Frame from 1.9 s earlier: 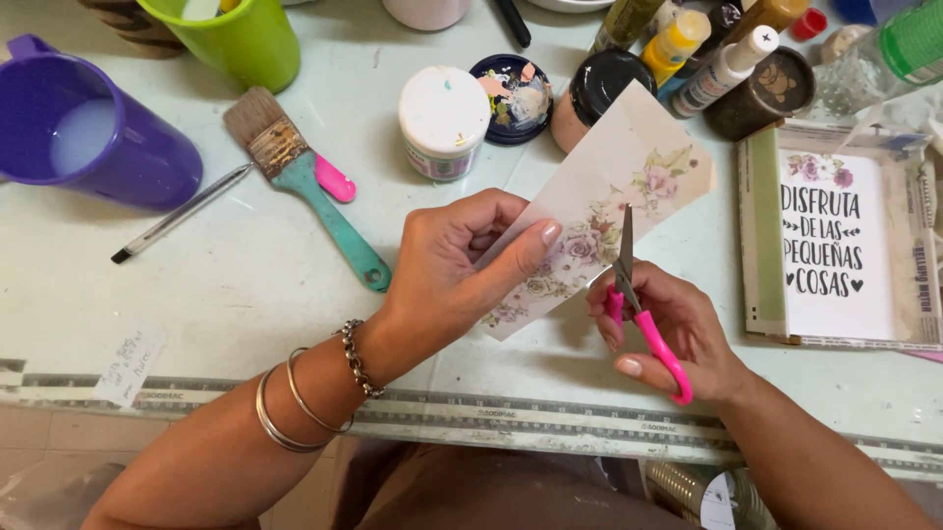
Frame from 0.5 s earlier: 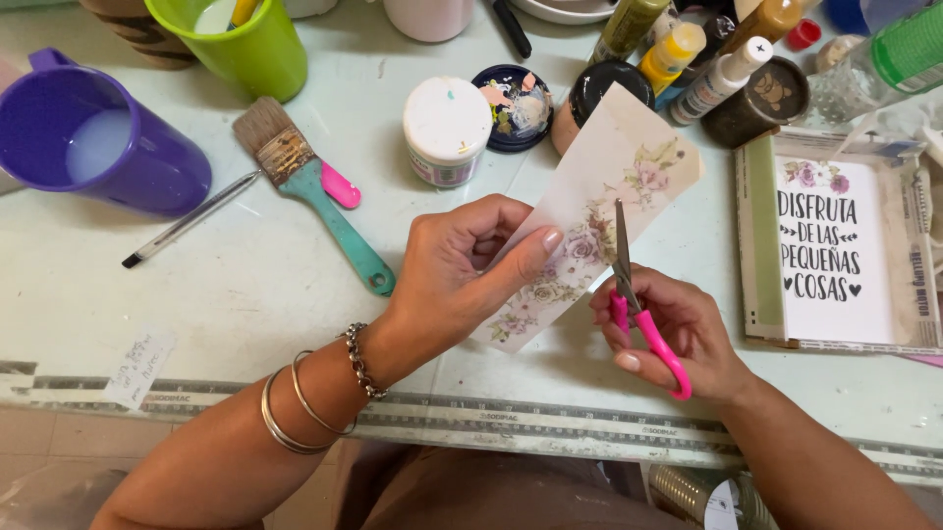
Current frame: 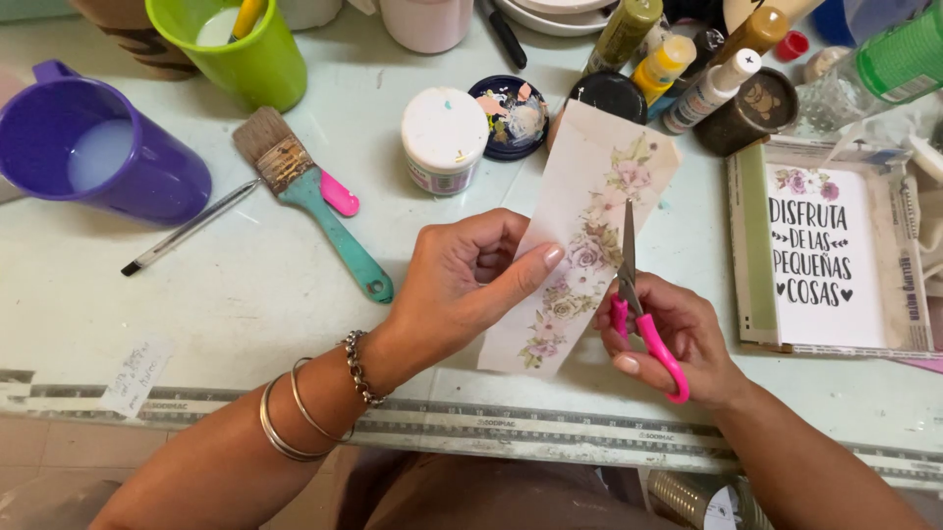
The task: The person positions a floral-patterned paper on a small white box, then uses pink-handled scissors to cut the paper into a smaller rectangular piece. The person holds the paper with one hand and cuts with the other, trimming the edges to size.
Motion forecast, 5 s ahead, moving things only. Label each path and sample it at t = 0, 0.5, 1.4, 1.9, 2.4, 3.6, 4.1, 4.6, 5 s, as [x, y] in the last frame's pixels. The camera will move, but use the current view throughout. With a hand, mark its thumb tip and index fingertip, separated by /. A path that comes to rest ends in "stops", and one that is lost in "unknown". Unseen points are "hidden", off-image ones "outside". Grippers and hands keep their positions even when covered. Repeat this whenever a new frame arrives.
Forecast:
floral-patterned paper strip: [579, 238] [584, 257] [581, 255] [593, 289] [570, 234] [575, 220] [583, 225] stops
left hand: [554, 257]/[552, 267] [562, 269]/[551, 282] [566, 282]/[564, 285] [561, 283]/[559, 275] [543, 259]/[510, 241] [561, 264]/[551, 203] [562, 264]/[559, 204] [564, 267]/[565, 210] [565, 270]/[566, 210]
right hand: [615, 360]/[606, 317] [616, 356]/[612, 318] [619, 355]/[607, 294] [616, 353]/[611, 311] [608, 350]/[617, 332] [613, 362]/[599, 317] stops

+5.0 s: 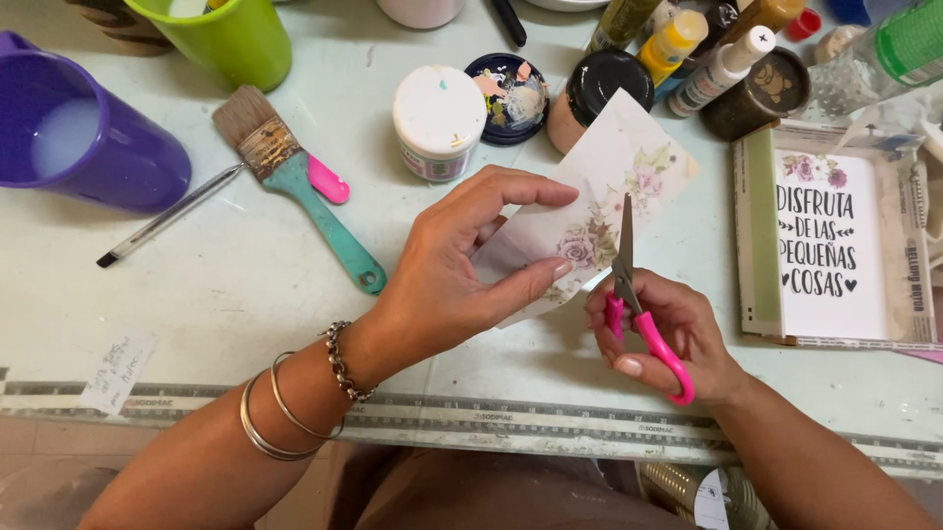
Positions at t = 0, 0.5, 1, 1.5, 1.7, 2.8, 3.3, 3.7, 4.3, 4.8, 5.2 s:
floral-patterned paper strip: [582, 218] [583, 216] [581, 217] [583, 218] [606, 222] [590, 240] [595, 247] [591, 227] [593, 221] [594, 220] [593, 232]
left hand: [566, 263]/[568, 198] [563, 262]/[570, 200] [562, 265]/[569, 200] [563, 260]/[568, 202] [566, 263]/[577, 229] [579, 288]/[581, 267] [570, 290]/[586, 283] [577, 281]/[575, 262] [565, 269]/[569, 251] stops
right hand: [618, 363]/[594, 309] [619, 362]/[598, 311] [623, 360]/[602, 310] [621, 358]/[603, 309] [623, 353]/[610, 309] [623, 351]/[611, 315] [620, 353]/[612, 317] [619, 350]/[608, 307] stops

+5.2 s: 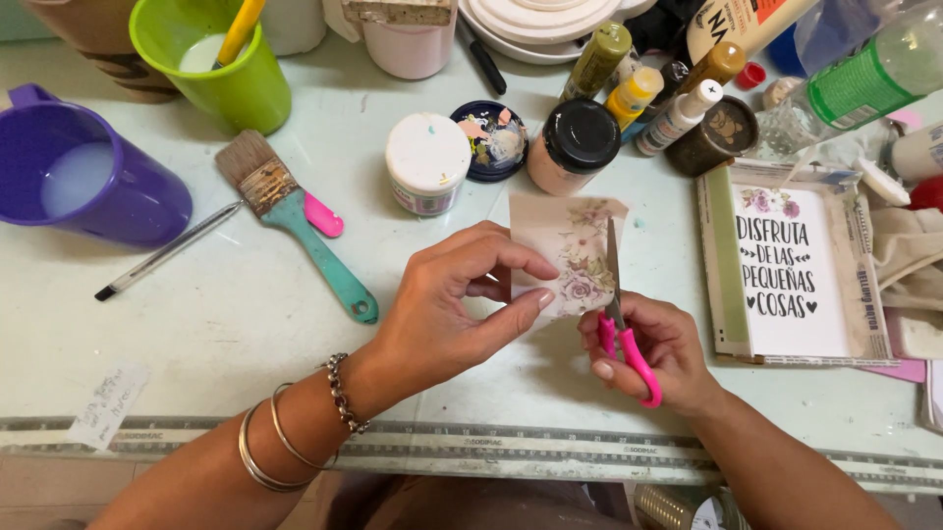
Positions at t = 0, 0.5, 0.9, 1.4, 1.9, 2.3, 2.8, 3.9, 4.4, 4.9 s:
floral-patterned paper strip: [569, 259] [563, 257] [561, 259] [560, 261] [578, 268] [581, 270] [581, 284] [577, 295] [559, 279] [560, 272]
left hand: [547, 296]/[550, 276] [530, 288]/[549, 264] [531, 286]/[546, 262] [524, 288]/[551, 248] [540, 302]/[569, 252] [545, 306]/[573, 260] [561, 317]/[578, 272] [541, 294]/[563, 284] [538, 290]/[548, 276] [537, 286]/[544, 271]
right hand: [595, 366]/[589, 329] [589, 367]/[584, 329] [588, 367]/[583, 332] [586, 367]/[586, 334] [599, 369]/[601, 346] [599, 371]/[600, 347] [598, 366]/[586, 322] [594, 364]/[585, 308] [587, 366]/[588, 341] [588, 370]/[586, 340]

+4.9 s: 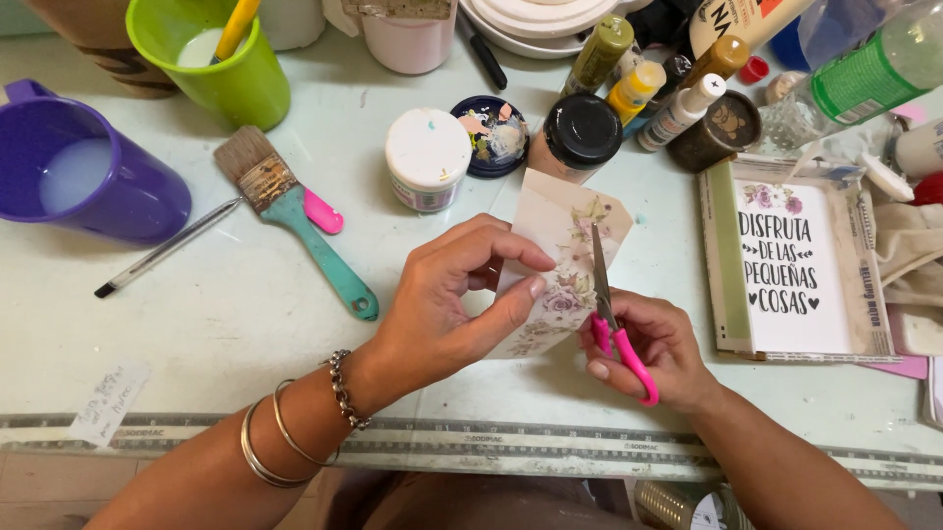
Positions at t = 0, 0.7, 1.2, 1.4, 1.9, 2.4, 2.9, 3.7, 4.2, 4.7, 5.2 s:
floral-patterned paper strip: [561, 268] [566, 265] [569, 266] [565, 268] [564, 285] [567, 292] [550, 295] [577, 333] [585, 342] [592, 339] [598, 340]
pink-handled scissors: [609, 318] [610, 321] [610, 322] [613, 320] [614, 324] [620, 326] [606, 329] [605, 292] [605, 288] [609, 284] [611, 281]
left hand: [539, 283]/[545, 268] [536, 289]/[552, 270] [538, 291]/[554, 272] [542, 294]/[554, 270] [547, 295]/[565, 267] [557, 305]/[564, 277] [551, 298]/[529, 289] [550, 302]/[566, 274] [553, 302]/[571, 280] [558, 309]/[574, 281] [555, 309]/[575, 288]
right hand: [589, 366]/[588, 336] [593, 372]/[581, 334] [592, 370]/[589, 339] [595, 371]/[593, 344] [590, 372]/[579, 330] [601, 375]/[595, 345] [591, 382]/[578, 345] [598, 382]/[574, 315] [608, 394]/[574, 320] [606, 381]/[585, 310] [601, 377]/[583, 311]

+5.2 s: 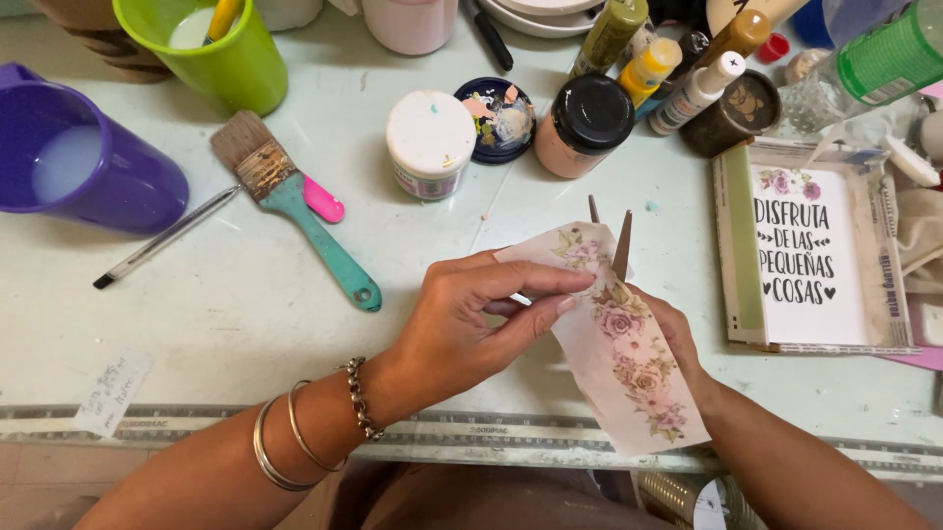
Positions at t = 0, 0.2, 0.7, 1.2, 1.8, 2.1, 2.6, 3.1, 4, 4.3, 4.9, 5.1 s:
floral-patterned paper strip: [607, 333] [607, 333] [603, 326] [626, 326] [690, 324] [687, 315] [704, 308] [638, 318] [600, 326] [601, 330] [612, 318] [615, 316]
left hand: [563, 300]/[584, 278] [564, 300]/[584, 278] [566, 302]/[587, 268] [562, 298]/[579, 272] [571, 308]/[591, 278] [570, 311]/[596, 293] [577, 328]/[601, 311] [563, 293]/[572, 270] [546, 274]/[547, 233] [571, 306]/[521, 196] [567, 300]/[556, 237] [571, 307]/[560, 242]
right hand: [609, 369]/[591, 300] [611, 375]/[600, 290] [609, 373]/[597, 305] [625, 288]/[607, 275] [596, 379]/[586, 372] [598, 367]/[596, 376] [604, 374]/[585, 352] [615, 297]/[595, 343] [604, 354]/[601, 335] [602, 361]/[587, 316] [631, 307]/[617, 307] [635, 294]/[608, 308]

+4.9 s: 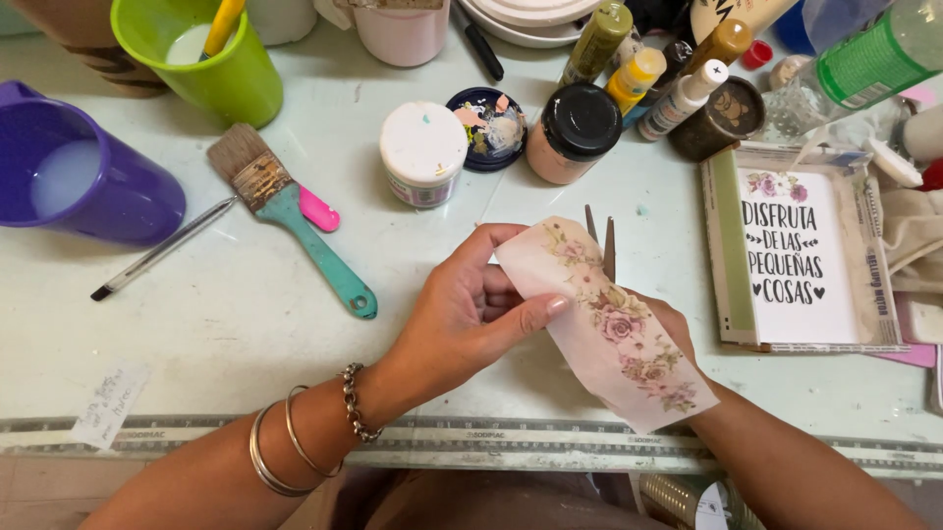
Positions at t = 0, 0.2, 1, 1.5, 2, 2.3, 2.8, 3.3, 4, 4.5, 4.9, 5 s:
floral-patterned paper strip: [604, 324] [607, 322] [597, 321] [561, 305] [550, 276] [556, 267] [542, 254] [537, 241] [540, 246] [543, 249] stops
pink-handled scissors: [609, 266] [610, 264] [614, 264] [616, 310] [610, 314] [612, 313] [607, 311] [602, 311] [603, 315] [603, 311] stops
left hand: [559, 307]/[548, 245] [563, 314]/[552, 250] [558, 302]/[543, 253] [538, 281]/[528, 241] [531, 272]/[515, 230] [535, 277]/[519, 229] [521, 260]/[504, 220] [512, 244]/[488, 207] [519, 245]/[491, 213] [519, 250]/[488, 214] stops
right hand: [626, 312]/[612, 312] [629, 299]/[603, 313] [605, 332]/[606, 330] [587, 369]/[580, 322] [585, 366]/[592, 341] [588, 365]/[593, 340] [586, 366]/[581, 329] [588, 371]/[577, 338] [591, 378]/[577, 340] [589, 370]/[577, 336] stops

